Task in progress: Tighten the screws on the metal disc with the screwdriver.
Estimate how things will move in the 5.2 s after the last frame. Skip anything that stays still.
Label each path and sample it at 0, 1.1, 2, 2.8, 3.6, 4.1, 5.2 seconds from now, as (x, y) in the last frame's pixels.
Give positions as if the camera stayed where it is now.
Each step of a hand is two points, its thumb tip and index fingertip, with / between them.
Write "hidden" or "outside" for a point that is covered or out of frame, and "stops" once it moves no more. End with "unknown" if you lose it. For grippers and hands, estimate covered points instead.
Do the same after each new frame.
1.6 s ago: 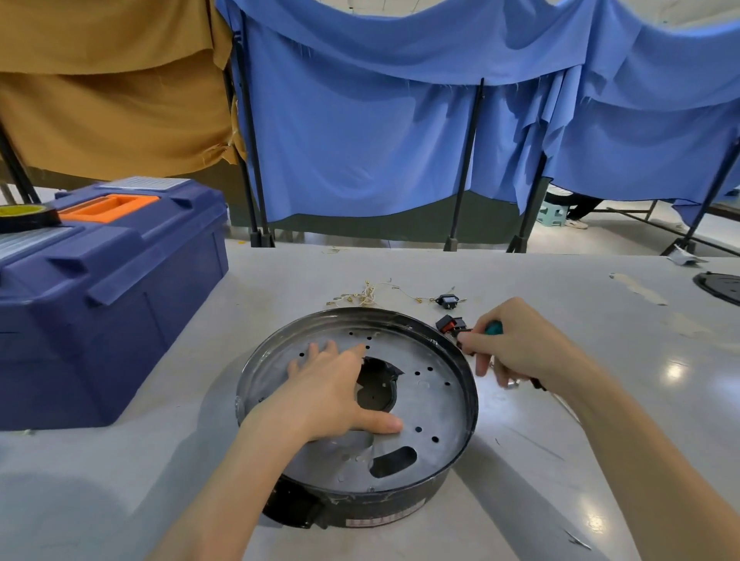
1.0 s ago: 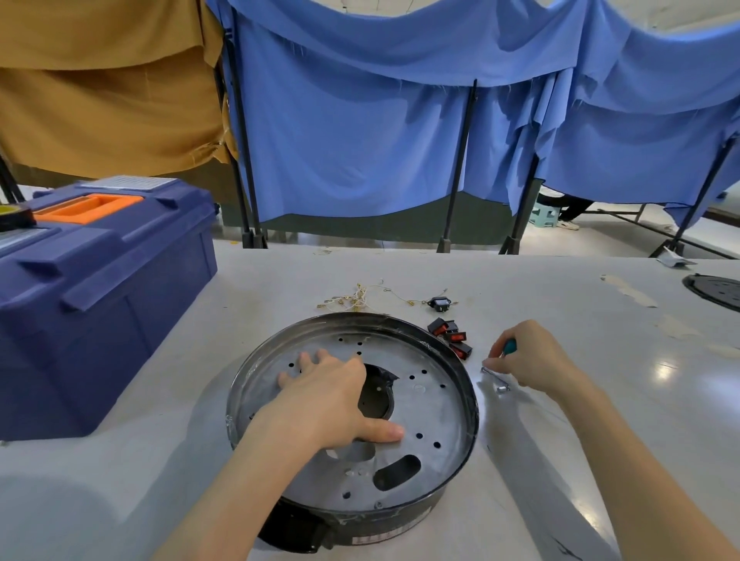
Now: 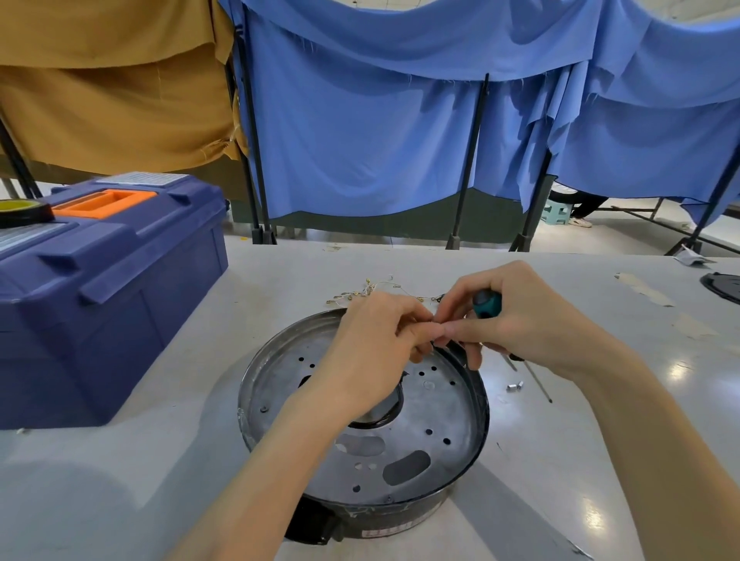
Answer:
teal-handled screwdriver: (513, 348) (532, 377) (527, 378) stops
long silver screw: (441, 334) (446, 374) hidden hidden hidden hidden hidden
left hand: (441, 326)/(444, 335) (438, 358)/(436, 363) (450, 351)/(452, 355) (458, 354)/(464, 351) (457, 354)/(461, 359) (454, 351)/(457, 360) (456, 368)/(462, 367)
right hand: (434, 331)/(438, 325) (460, 335)/(451, 341) (462, 337)/(448, 346) (459, 337)/(450, 349) (460, 338)/(452, 351) (456, 335)/(449, 351) (459, 335)/(455, 354)

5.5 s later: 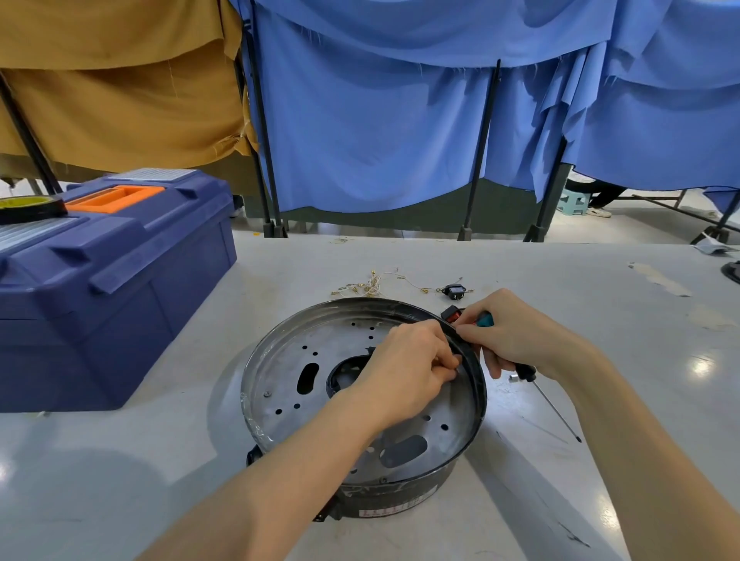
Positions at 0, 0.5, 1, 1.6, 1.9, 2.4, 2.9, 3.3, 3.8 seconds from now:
round black housing with perforated metal disc: (364, 401) (363, 402) (363, 403) (363, 405) (360, 403) (360, 403) (361, 403) (361, 399) (370, 342)
teal-handled screwdriver: (525, 371) (526, 372) (524, 374) (522, 374) (577, 363) (580, 375) (554, 363) stops
small silver nut: (512, 377) (512, 377) (512, 377) (512, 377) (512, 377) (513, 380) (486, 344) (481, 338) hidden
left hand: (454, 362)/(456, 362) (452, 369)/(460, 338) (458, 360)/(453, 366) (435, 364)/(445, 361) (438, 354)/(456, 336) (440, 370)/(453, 341) (479, 375)/(462, 365) (468, 418)/(464, 397) (380, 398)/(443, 359)
right hand: (461, 324)/(456, 345) (461, 325)/(455, 343) (461, 336)/(457, 351) (456, 336)/(455, 354) (495, 335)/(497, 337) (517, 386)/(514, 378) (484, 341)/(491, 343) (482, 335)/(485, 339) (482, 332)/(486, 335)

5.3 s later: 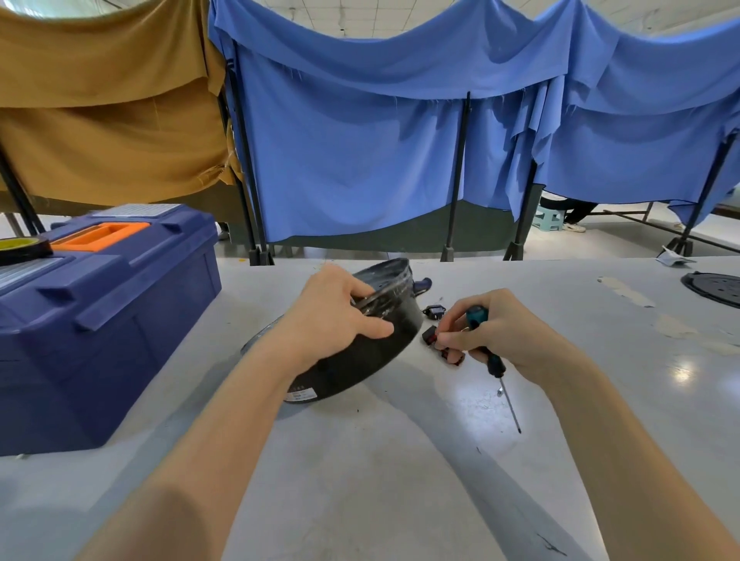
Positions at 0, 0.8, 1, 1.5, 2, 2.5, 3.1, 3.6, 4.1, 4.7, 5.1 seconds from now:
round black housing with perforated metal disc: (345, 335) (328, 318) (327, 318) (325, 317) (322, 315) (321, 315) (326, 315) (333, 319) (339, 343) (318, 363) (322, 369)
teal-handled screwdriver: (495, 364) (426, 347) (421, 348) (426, 345) (418, 342) (413, 336) (409, 341) (422, 367) (425, 412) (445, 463) (446, 465)
small silver nut: hidden (398, 285) (393, 285) (400, 282) (392, 277) (390, 272) hidden hidden hidden hidden hidden
left hand: (393, 323)/(392, 314) (362, 267)/(361, 260) (361, 263)/(359, 259) (355, 260)/(353, 259) (350, 260)/(349, 259) (351, 261)/(350, 261) (358, 262)/(356, 260) (370, 271)/(366, 267) (381, 317)/(380, 311) (385, 393)/(385, 370) (379, 417)/(384, 395)
right hand: (437, 340)/(440, 337) (402, 297)/(401, 289) (395, 295)/(397, 288) (402, 292)/(404, 285) (396, 287)/(400, 280) (390, 279)/(396, 272) (392, 283)/(398, 278) (403, 309)/(401, 291) (402, 363)/(394, 350) (416, 422)/(401, 409) (412, 427)/(402, 418)

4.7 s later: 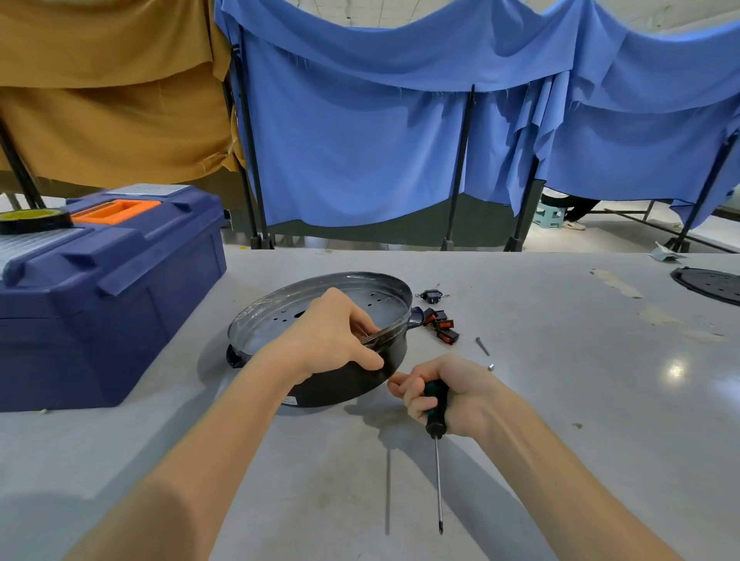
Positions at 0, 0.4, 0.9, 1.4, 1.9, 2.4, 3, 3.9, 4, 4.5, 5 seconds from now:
round black housing with perforated metal disc: (321, 333) (324, 340) (322, 345) (321, 347) (321, 347) (322, 343) (316, 366) (339, 419) stops
teal-handled screwdriver: (436, 427) (437, 428) (424, 425) (430, 417) (429, 412) (462, 382) (462, 376) (489, 323) (476, 303) (465, 316) (458, 322)
left hand: (383, 361)/(383, 342) (376, 383)/(381, 365) (377, 398)/(384, 373) (374, 398)/(382, 377) (375, 399)/(379, 378) (395, 371)/(392, 357) (385, 388)/(377, 366) (434, 411)/(411, 348) stops
right hand: (410, 391)/(397, 378) (406, 395)/(397, 385) (393, 394)/(379, 391) (403, 387)/(387, 376) (399, 380)/(384, 369) (402, 336)/(413, 330) (413, 347)/(392, 343) (426, 256)/(438, 288) (463, 209)/(465, 256) (459, 235)/(474, 265) (451, 243)/(464, 270)

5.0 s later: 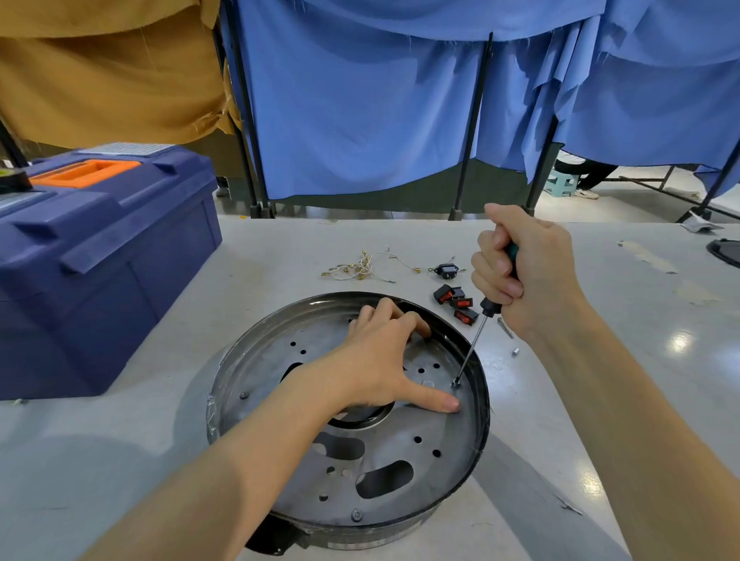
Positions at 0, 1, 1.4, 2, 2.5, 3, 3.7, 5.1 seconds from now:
teal-handled screwdriver: (491, 307) (466, 307) (481, 309) (469, 309) (473, 308) (467, 311) (481, 312) (485, 316)
left hand: (457, 405)/(432, 331) (492, 302)/(477, 299) (500, 312)/(505, 299) (477, 315)/(492, 304) (477, 313)/(493, 308) (470, 320)/(491, 318) (448, 403)/(455, 373) (488, 372)/(473, 344)
right hand: (485, 210)/(503, 244) (421, 247)/(477, 268) (449, 240)/(488, 259) (428, 253)/(476, 261) (442, 256)/(466, 266) (425, 232)/(493, 259) (488, 262)/(460, 250) (452, 244)/(512, 267)

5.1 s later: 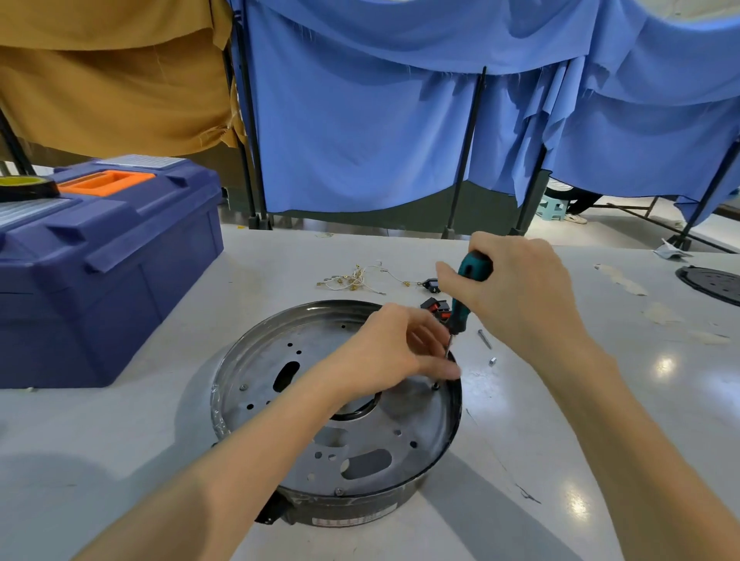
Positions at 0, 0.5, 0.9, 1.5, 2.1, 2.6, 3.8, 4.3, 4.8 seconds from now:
left hand: (460, 373)/(449, 349) (446, 312)/(460, 315) (442, 318)/(460, 322) (445, 317)/(462, 318) (453, 322)/(471, 327) (472, 322)/(476, 327) (457, 322)/(460, 308) (448, 318)/(470, 319) (460, 321)/(467, 316)
right hand: (431, 259)/(481, 281) (447, 272)/(440, 258) (433, 252)/(472, 265) (426, 268)/(455, 266) (421, 247)/(463, 287) (452, 256)/(478, 276) (433, 265)/(457, 274) (415, 264)/(432, 258) (431, 270)/(439, 270)

